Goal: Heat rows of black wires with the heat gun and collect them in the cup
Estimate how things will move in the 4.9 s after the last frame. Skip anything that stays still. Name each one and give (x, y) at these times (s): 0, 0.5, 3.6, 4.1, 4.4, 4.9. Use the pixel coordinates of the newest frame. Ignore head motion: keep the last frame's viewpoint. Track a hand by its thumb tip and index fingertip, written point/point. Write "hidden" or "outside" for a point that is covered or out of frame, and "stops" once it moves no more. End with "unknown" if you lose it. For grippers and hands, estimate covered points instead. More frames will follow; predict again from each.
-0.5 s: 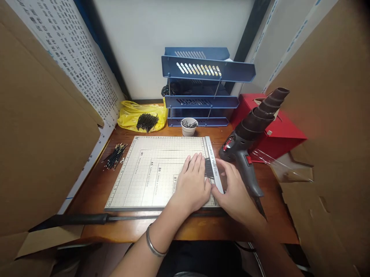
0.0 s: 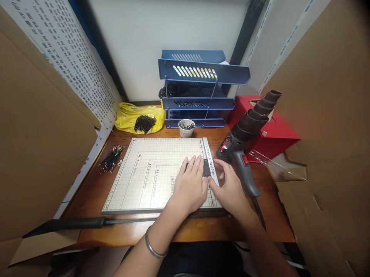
right hand: (212, 177)/(213, 161) (211, 177)/(212, 163) (207, 159)/(206, 148) (209, 179)/(208, 163) (209, 177)/(209, 164) (210, 171)/(210, 162)

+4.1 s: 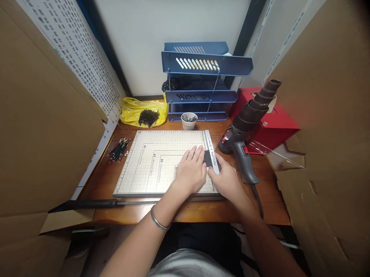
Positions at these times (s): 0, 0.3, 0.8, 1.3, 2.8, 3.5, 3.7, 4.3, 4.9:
right hand: (210, 167)/(209, 153) (210, 165)/(210, 154) (211, 160)/(211, 152) (209, 153)/(209, 147) (218, 159)/(216, 151) (211, 167)/(211, 152) (211, 166)/(208, 154) (211, 162)/(212, 152) (208, 150)/(206, 150)

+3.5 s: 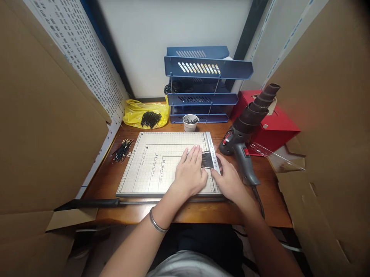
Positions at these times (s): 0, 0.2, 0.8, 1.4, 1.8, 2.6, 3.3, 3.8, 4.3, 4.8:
right hand: (213, 168)/(212, 154) (212, 168)/(209, 156) (212, 163)/(213, 154) (209, 151)/(207, 152) (209, 150)/(212, 142) (212, 151)/(212, 143) (211, 156)/(213, 154) (211, 157)/(213, 158) (211, 153)/(211, 155) (218, 156)/(215, 152)

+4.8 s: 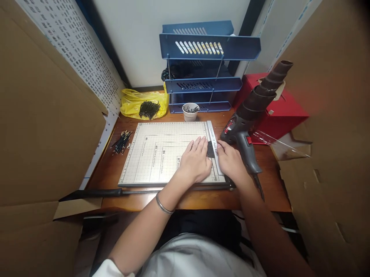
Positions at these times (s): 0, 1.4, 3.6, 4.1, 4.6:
right hand: (219, 145)/(216, 142) (212, 145)/(212, 141) (212, 152)/(211, 143) (213, 149)/(213, 142) (212, 145)/(213, 141)

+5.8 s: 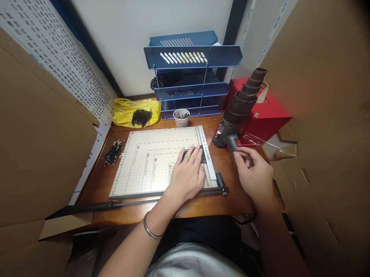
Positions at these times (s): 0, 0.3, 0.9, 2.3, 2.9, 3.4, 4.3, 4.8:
dark gray heat gun: (235, 118) (236, 118) (235, 118) (226, 125) (306, 141) (308, 110) (291, 103) (281, 102)
row of black wires: (201, 154) (195, 153) (194, 153) hidden (192, 157) stops
left hand: (202, 166)/(202, 150) (204, 172)/(204, 156) (205, 178)/(206, 165) (251, 126)/(227, 117) (187, 172)/(177, 151) (185, 166)/(176, 150) unknown
right hand: (236, 154)/(236, 149) (238, 157)/(241, 144) (238, 156)/(239, 143) (251, 121)/(197, 114) (250, 151)/(243, 129) (258, 135)/(252, 121) (258, 122)/(256, 107) (245, 124)/(246, 104)

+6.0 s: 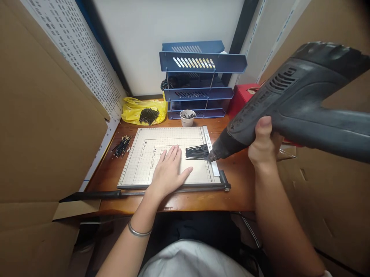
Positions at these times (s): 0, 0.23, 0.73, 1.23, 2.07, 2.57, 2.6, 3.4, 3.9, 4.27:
dark gray heat gun: (286, 104) (290, 107) (299, 108) (277, 99) (273, 95) (272, 96) (274, 95) (274, 97) (288, 107) (298, 107)
right hand: (261, 118)/(265, 100) (257, 121)/(257, 105) (268, 124)/(271, 103) (252, 112)/(257, 96) (251, 107)/(257, 94) (251, 108)/(253, 94) (254, 108)/(255, 94) (253, 109)/(256, 95) (261, 121)/(269, 101) (268, 124)/(284, 98)

